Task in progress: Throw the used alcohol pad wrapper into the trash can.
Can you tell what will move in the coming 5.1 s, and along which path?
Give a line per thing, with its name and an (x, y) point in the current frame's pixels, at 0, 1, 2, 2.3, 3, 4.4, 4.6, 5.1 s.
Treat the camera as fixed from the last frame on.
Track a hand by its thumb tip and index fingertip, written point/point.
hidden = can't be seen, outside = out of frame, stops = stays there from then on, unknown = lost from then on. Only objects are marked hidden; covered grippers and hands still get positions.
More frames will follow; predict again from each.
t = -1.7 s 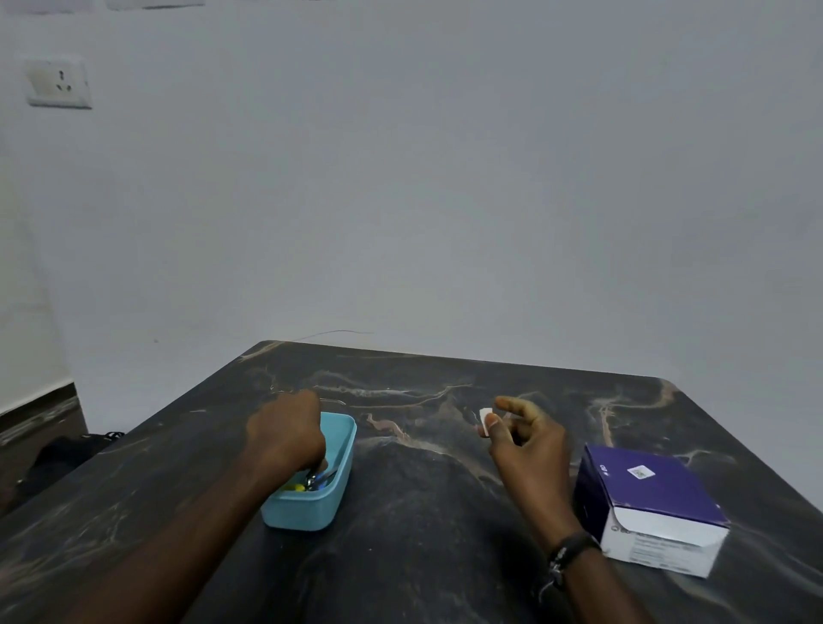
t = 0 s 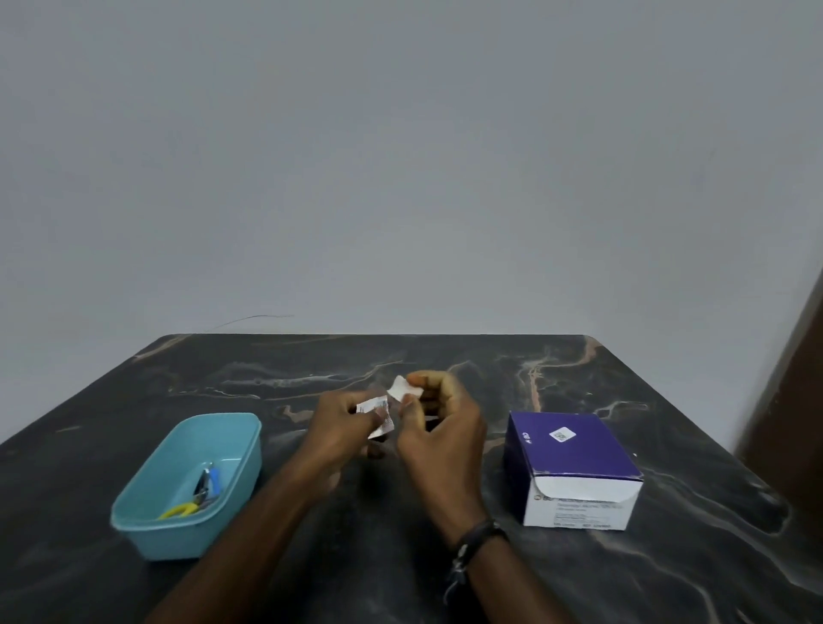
white printed alcohol pad wrapper: (375, 414) (384, 427) (381, 428) (383, 429) (377, 426) (382, 435) (385, 433) (375, 430)
left hand: (390, 417)/(404, 403) (376, 424)/(383, 413) (377, 426)/(380, 417) (376, 427)/(380, 421) (373, 423)/(376, 402) (380, 433)/(381, 423) (375, 426)/(383, 420) (376, 430)/(369, 415)
right hand: (409, 398)/(405, 382) (388, 428)/(389, 426) (379, 423)/(384, 412) (390, 431)/(389, 422) (387, 413)/(382, 427) (391, 428)/(383, 426) (392, 430)/(382, 428) (383, 423)/(377, 426)

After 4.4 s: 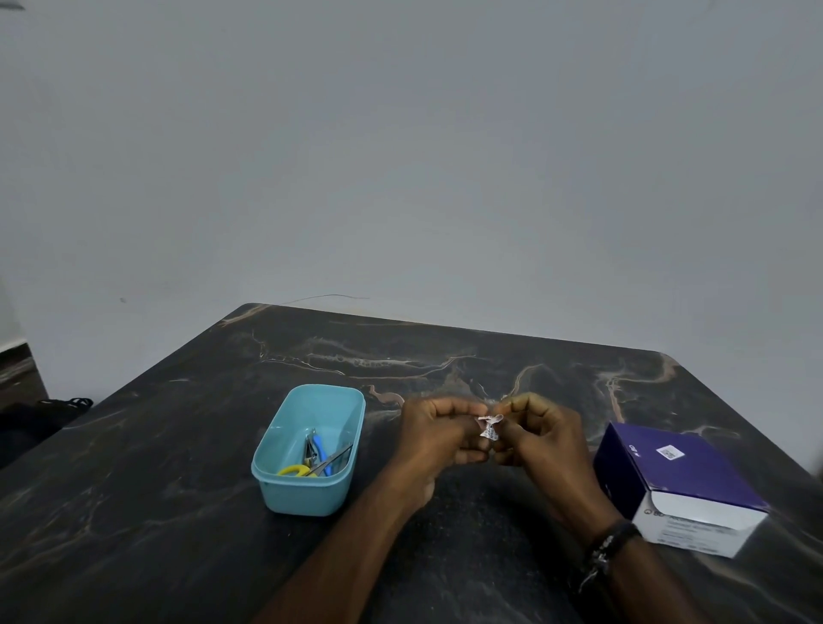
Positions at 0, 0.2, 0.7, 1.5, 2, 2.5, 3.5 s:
white printed alcohol pad wrapper: (489, 427) (491, 426) (479, 422) (482, 420) (518, 425) outside outside
left hand: (487, 425)/(488, 415) (480, 418)/(487, 413) (482, 422)/(472, 406) (476, 426)/(473, 410) (509, 431)/(505, 415) outside outside
right hand: (497, 422)/(491, 419) (498, 424)/(491, 420) (489, 416)/(483, 418) (492, 423)/(483, 433) (532, 425)/(523, 441) outside outside

